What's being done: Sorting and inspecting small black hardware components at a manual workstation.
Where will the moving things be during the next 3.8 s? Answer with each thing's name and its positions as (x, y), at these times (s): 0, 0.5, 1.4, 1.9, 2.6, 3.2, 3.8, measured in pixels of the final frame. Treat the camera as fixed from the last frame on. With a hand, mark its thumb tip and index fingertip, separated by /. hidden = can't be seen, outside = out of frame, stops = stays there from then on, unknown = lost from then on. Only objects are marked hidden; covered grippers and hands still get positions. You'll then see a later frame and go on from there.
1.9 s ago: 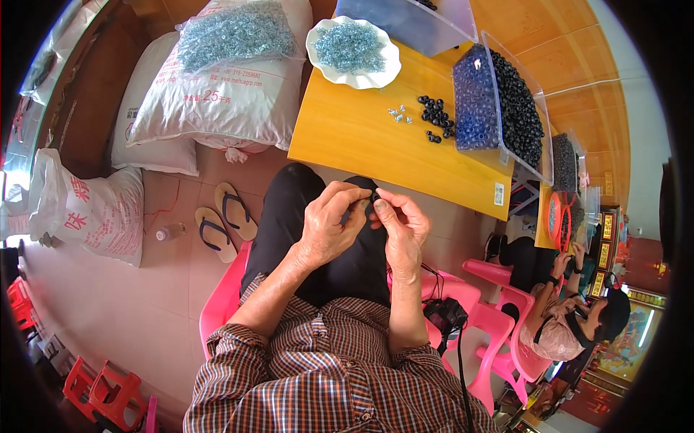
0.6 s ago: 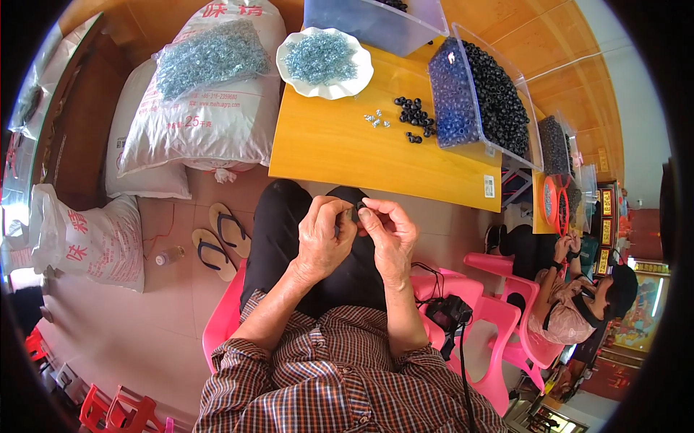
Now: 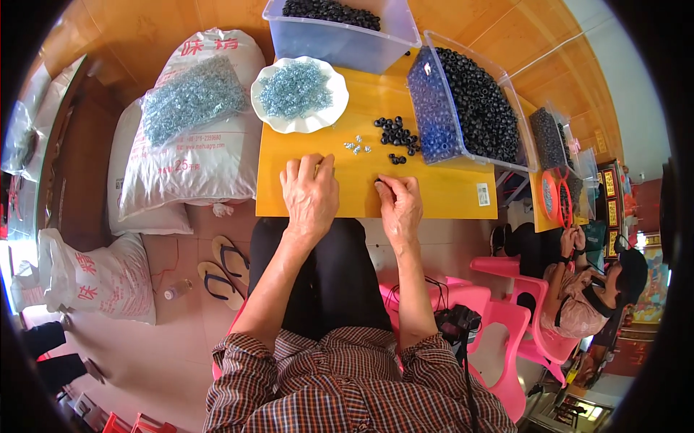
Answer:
round black plastic shell: hidden hidden hidden hidden (372, 185) (357, 217) (353, 226)
left hand: (326, 176)/(329, 157) (318, 156)/(317, 136) (322, 157)/(322, 145) (392, 169)/(393, 157) (360, 182)/(371, 170) (349, 224)/(353, 202) (347, 234)/(349, 217)
right hand: (381, 186)/(384, 177) (347, 143)/(353, 132) (366, 169)/(370, 163) (405, 205)/(408, 198) (398, 207)/(399, 202) (384, 230)/(386, 218) (375, 237)/(377, 224)

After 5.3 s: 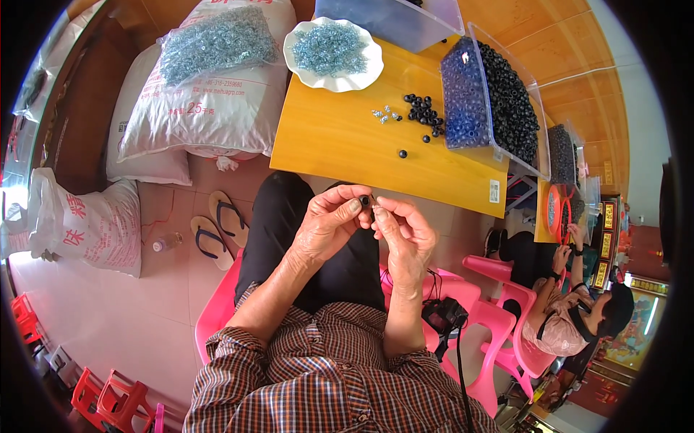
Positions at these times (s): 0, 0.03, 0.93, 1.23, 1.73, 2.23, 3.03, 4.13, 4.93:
round black plastic shell: (365, 201) (366, 201) (369, 204) (368, 203) (366, 204) (368, 206) (363, 207) (350, 194) (355, 197)
small black plunger: (399, 118) (399, 118) (399, 118) (399, 118) (399, 118) (399, 118) (399, 118) (390, 142) (371, 201)
left hand: (353, 203)/(366, 189) (353, 203)/(366, 190) (361, 209)/(370, 194) (363, 209)/(371, 194) (358, 207)/(367, 195) (358, 208)/(368, 196) (355, 208)/(366, 197) (343, 193)/(352, 186) (343, 198)/(355, 187)
right hand: (381, 214)/(382, 200) (381, 214)/(382, 200) (379, 212)/(378, 201) (377, 212)/(379, 201) (374, 215)/(377, 199) (378, 211)/(378, 201) (371, 207)/(373, 202) (393, 147)/(392, 139) (375, 206)/(374, 195)

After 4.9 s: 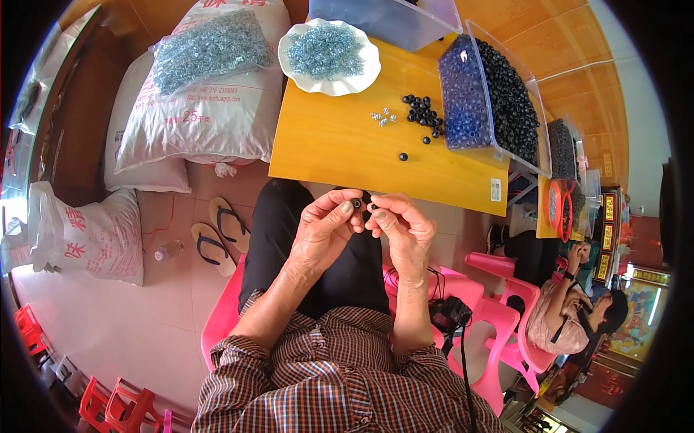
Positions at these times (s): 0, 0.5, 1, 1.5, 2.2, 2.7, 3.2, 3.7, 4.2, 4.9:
round black plastic shell: (357, 204) (360, 209) (361, 210) (363, 211) (363, 213) (362, 215) (362, 217) (358, 221) (355, 213) hidden
left hand: (344, 205)/(356, 193) (350, 211)/(358, 196) (350, 212)/(359, 198) (352, 213)/(360, 199) (356, 216)/(363, 201) (356, 218)/(363, 204) (356, 221)/(361, 207) (355, 224)/(360, 211) (343, 212)/(355, 201) (346, 194)/(347, 186)
right hand: (377, 212)/(375, 201) (374, 216)/(374, 209) (373, 216)/(373, 210) (374, 216)/(375, 211) (373, 216)/(374, 211) (372, 215)/(375, 213) (371, 216)/(375, 217) (365, 218)/(371, 224) (371, 213)/(368, 216) (370, 200)/(367, 199)

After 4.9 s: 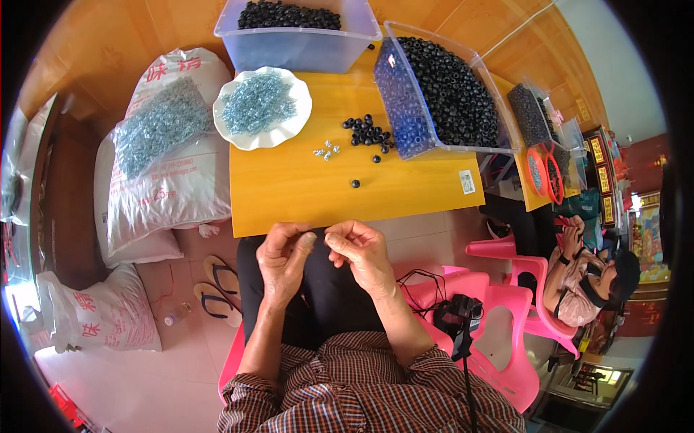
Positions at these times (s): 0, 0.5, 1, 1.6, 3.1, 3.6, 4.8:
left hand: (309, 236)/(308, 228) (277, 193)/(275, 185) (274, 192)/(271, 182) (272, 192)/(269, 181) (355, 189)/(356, 178) (364, 180)/(362, 170) (367, 185)/(365, 173)
right hand: (332, 235)/(331, 235) (386, 164)/(390, 147) (373, 158)/(381, 142) (374, 168)/(373, 156) (386, 176)/(388, 172) stops

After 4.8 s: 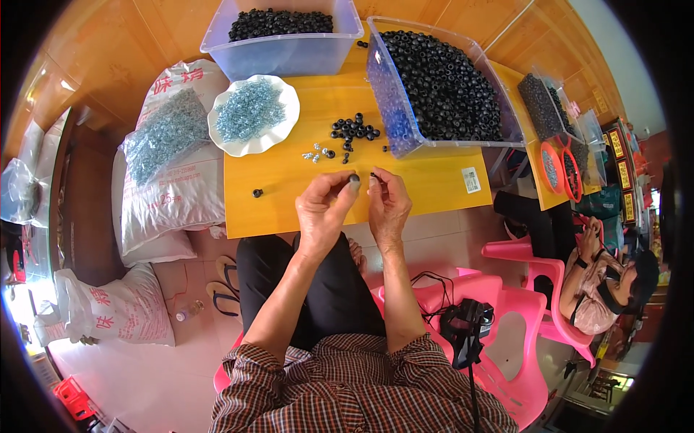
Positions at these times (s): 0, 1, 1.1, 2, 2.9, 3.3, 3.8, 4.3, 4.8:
round black plastic shell: (354, 179) (337, 234) (336, 237) (320, 240) (303, 235) stops
small black plunger: (373, 175) (352, 221) (353, 225) (341, 240) (321, 212) hidden hidden hidden hidden
left hand: (351, 187)/(349, 175) (336, 244)/(333, 222) (335, 247)/(332, 225) (306, 240)/(320, 230) (290, 234)/(303, 224) (287, 230)/(296, 223) (290, 229)/(299, 223) stops
right hand: (375, 180)/(376, 173) (352, 232)/(356, 214) (354, 235)/(357, 218) (344, 247)/(344, 232) (327, 216)/(324, 203) (330, 174)/(329, 169) (277, 136)/(270, 133) (266, 134)/(273, 133) (276, 132)/(281, 128)

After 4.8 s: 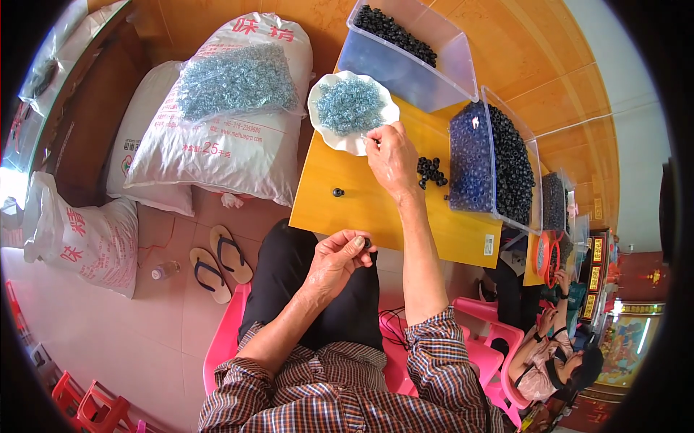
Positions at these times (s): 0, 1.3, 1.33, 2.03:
right hand: (370, 140)/(375, 139) (395, 191)/(397, 181) (398, 191)/(400, 181) (391, 189)/(392, 179)

